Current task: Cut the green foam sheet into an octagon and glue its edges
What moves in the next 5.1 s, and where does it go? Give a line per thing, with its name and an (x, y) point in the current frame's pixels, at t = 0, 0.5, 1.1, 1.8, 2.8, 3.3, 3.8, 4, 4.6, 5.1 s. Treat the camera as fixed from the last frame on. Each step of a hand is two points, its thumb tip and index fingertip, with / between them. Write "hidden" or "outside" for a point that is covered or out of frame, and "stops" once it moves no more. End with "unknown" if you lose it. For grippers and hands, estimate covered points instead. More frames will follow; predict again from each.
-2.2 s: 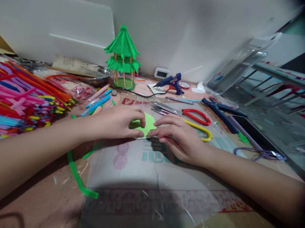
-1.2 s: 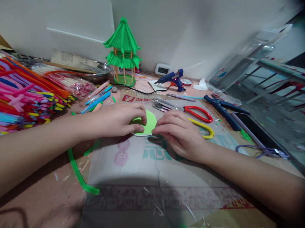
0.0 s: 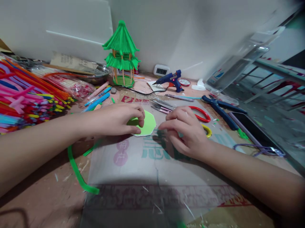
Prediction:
left hand: (139, 129)/(141, 127) (142, 126)/(141, 128) (139, 128)/(141, 127) (141, 133)/(140, 127) (141, 132)/(141, 127) (140, 126)/(142, 126) (140, 127)/(142, 127) (139, 126)/(142, 127) (138, 126)/(142, 127) (149, 125)/(150, 123)
right hand: (165, 129)/(157, 130) (180, 105)/(177, 113) (158, 140)/(154, 137) (159, 131)/(150, 130) (160, 129)/(146, 130) (164, 117)/(167, 121) (165, 116)/(165, 119) (164, 119)/(166, 122) (160, 127)/(158, 128) (160, 133)/(168, 125)

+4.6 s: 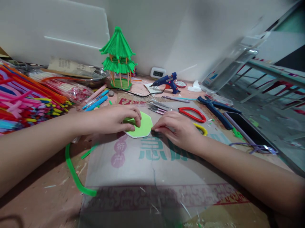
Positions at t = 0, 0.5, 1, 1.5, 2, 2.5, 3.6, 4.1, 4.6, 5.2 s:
light green foam octagon: (139, 125) (139, 125) (138, 124) (138, 124) (141, 127) (140, 128) (140, 128) (143, 126) (149, 125) (147, 124)
small pink thread snips: (159, 110) (159, 110) (159, 110) (159, 110) (164, 109) (167, 109) (167, 109) (167, 109) (167, 109) (165, 106)
left hand: (135, 128)/(139, 128) (145, 126)/(147, 125) (155, 139)/(150, 141) (106, 85)/(109, 72) (137, 122)/(143, 121) (137, 132)/(144, 122) (128, 128)/(143, 122) (137, 134)/(146, 123) (141, 134)/(144, 123) (141, 134)/(143, 122)
right hand: (157, 128)/(154, 129) (156, 134)/(164, 126) (159, 138)/(160, 135) (172, 104)/(170, 106) (167, 112)/(161, 107) (154, 143)/(142, 138) (151, 138)/(148, 134) (153, 139)/(147, 140) (172, 105)/(172, 106) (173, 109)/(167, 104)

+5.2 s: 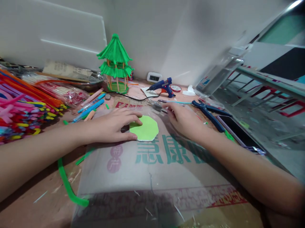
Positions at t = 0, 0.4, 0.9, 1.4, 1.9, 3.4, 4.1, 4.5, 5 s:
small pink thread snips: (162, 110) (154, 125) (147, 133) (147, 136) (147, 137) (149, 138) (152, 127) (151, 136) (152, 139)
right hand: (169, 113)/(163, 108) (162, 120)/(157, 121) (153, 133)/(149, 132) (155, 137)/(144, 134) (155, 137)/(144, 135) (157, 138)/(148, 138) (159, 131)/(152, 129) (156, 137)/(152, 135) (158, 139)/(152, 139)

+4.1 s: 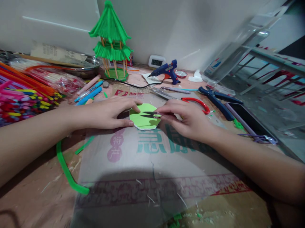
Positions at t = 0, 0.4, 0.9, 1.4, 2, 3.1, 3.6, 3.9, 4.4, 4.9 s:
light green foam octagon: (144, 117) (145, 117) (144, 117) (134, 100) (120, 77) (129, 92) (136, 96) (140, 103) (139, 103) (138, 102)
small pink thread snips: (154, 115) (154, 125) (154, 128) (163, 107) (167, 99) (162, 106) (160, 106) hidden hidden hidden
right hand: (162, 119)/(154, 117) (159, 125)/(154, 124) (160, 128)/(155, 128) (166, 109)/(165, 108) (166, 104)/(163, 97) (168, 106)/(174, 120) (162, 105)/(157, 117) (153, 114)/(154, 117) (155, 113)/(156, 117) (161, 102)/(159, 111)

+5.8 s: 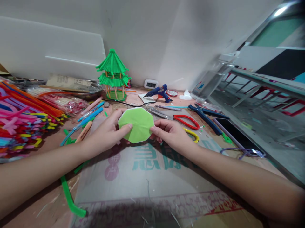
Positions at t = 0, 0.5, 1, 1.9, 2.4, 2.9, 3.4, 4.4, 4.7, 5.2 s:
light green foam octagon: (136, 125) (138, 131) (143, 124) (142, 140) (142, 136) (137, 121) (142, 121) (140, 131) (141, 127) (140, 126)
left hand: (136, 125)/(134, 118) (139, 131)/(137, 124) (124, 107)/(124, 114) (134, 118)/(130, 130) (136, 122)/(131, 132) (132, 114)/(126, 121) (138, 125)/(134, 120) (138, 124)/(137, 123) (139, 126)/(139, 123) (139, 123)/(139, 125)
right hand: (149, 128)/(150, 131) (144, 134)/(146, 137) (149, 123)/(151, 129) (148, 122)/(152, 137) (150, 120)/(153, 132) (153, 118)/(154, 127) (145, 129)/(148, 121) (150, 121)/(152, 126) (151, 119)/(152, 129) (151, 119)/(151, 127)

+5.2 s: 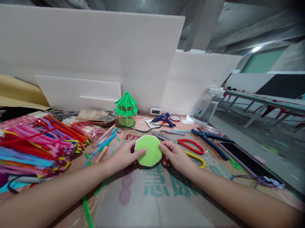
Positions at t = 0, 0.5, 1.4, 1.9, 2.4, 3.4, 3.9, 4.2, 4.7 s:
light green foam octagon: (148, 151) (148, 151) (151, 148) (152, 146) (150, 147) (147, 150) (149, 148) (148, 147) (150, 151)
left hand: (148, 148)/(147, 150) (146, 150)/(147, 150) (136, 144)/(135, 148) (143, 143)/(139, 152) (144, 143)/(142, 151) (147, 149)/(147, 144) (147, 145)/(145, 144) (146, 144)/(145, 144) (146, 149)/(147, 148)
right hand: (157, 144)/(158, 152) (155, 149)/(157, 154) (158, 143)/(159, 149) (160, 142)/(160, 148) (156, 145)/(156, 148) (154, 151)/(151, 151) (155, 148)/(152, 149) (155, 149)/(154, 149) (154, 153)/(154, 150)

